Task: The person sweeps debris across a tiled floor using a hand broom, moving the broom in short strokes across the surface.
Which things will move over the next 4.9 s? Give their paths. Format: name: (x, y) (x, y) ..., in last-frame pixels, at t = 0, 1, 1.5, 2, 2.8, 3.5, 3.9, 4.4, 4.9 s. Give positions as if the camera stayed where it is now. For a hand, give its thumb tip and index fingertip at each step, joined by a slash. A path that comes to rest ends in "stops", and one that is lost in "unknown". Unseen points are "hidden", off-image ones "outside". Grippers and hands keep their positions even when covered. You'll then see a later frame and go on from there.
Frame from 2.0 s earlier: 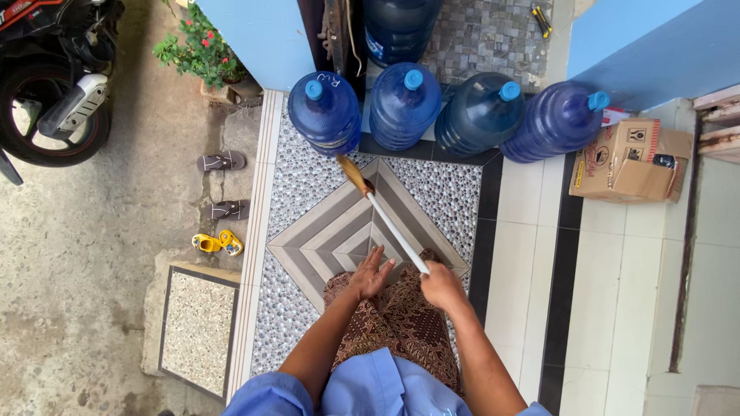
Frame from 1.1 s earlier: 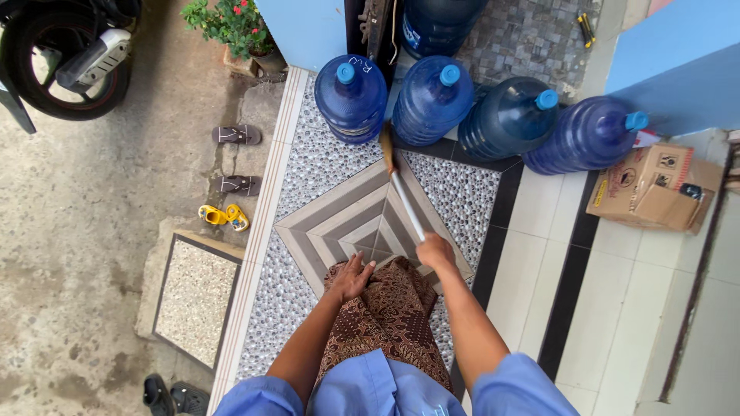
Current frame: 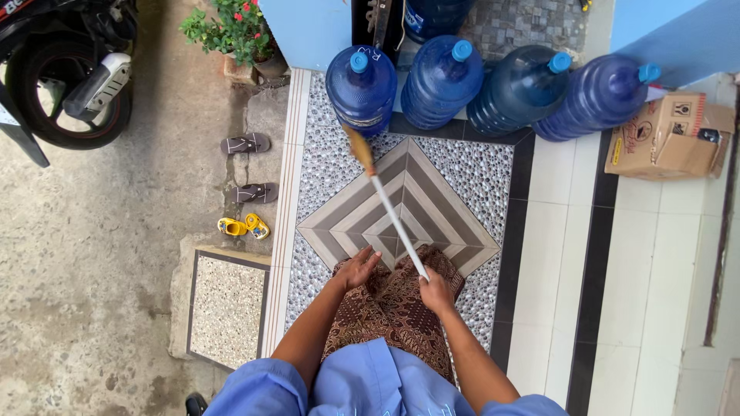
straw broom with white handle: (384, 199) (359, 197) (315, 170) (273, 191) (274, 142) (264, 205) (345, 198) (286, 231) (314, 283)
left hand: (380, 254)/(369, 245) (361, 246)/(355, 240) (350, 230)/(345, 224) (299, 223)/(298, 218) (277, 209)/(278, 207) (297, 232)/(294, 227) (307, 239)/(304, 230) (331, 279)/(332, 268) (323, 319)/(323, 300)
right hand: (421, 277)/(426, 265) (384, 259)/(386, 249) (372, 237)/(374, 225) (327, 235)/(328, 229) (323, 191)/(323, 184) (313, 243)/(316, 244) (354, 266)/(359, 254) (353, 281)/(352, 268) (345, 330)/(348, 316)

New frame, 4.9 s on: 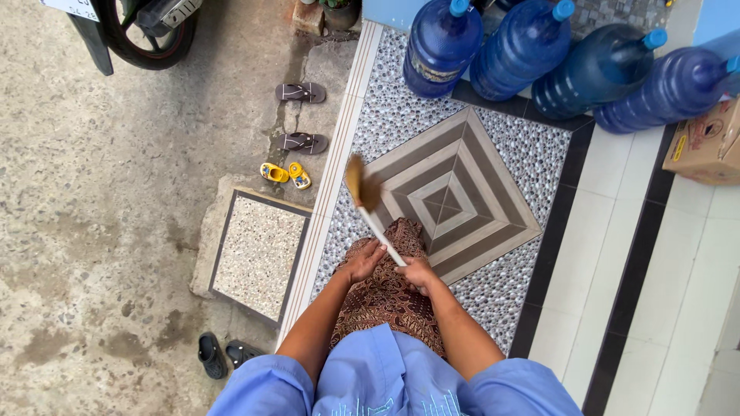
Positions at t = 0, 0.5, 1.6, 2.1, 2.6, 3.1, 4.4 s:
straw broom with white handle: (370, 222) (416, 217) (403, 277) (467, 246) (425, 251) (531, 264) (570, 203)
left hand: (386, 247)/(380, 237) (381, 286)/(373, 273) (398, 322)/(392, 307) (420, 312)/(412, 296) (470, 323)/(455, 301) (516, 314)/(499, 284) (578, 286)/(555, 263)
right hand: (396, 270)/(397, 260) (414, 292)/(421, 277) (407, 338)/(411, 324) (451, 330)/(459, 316) (464, 331)/(462, 317) (507, 314)/(512, 303) (571, 292)/(571, 278)

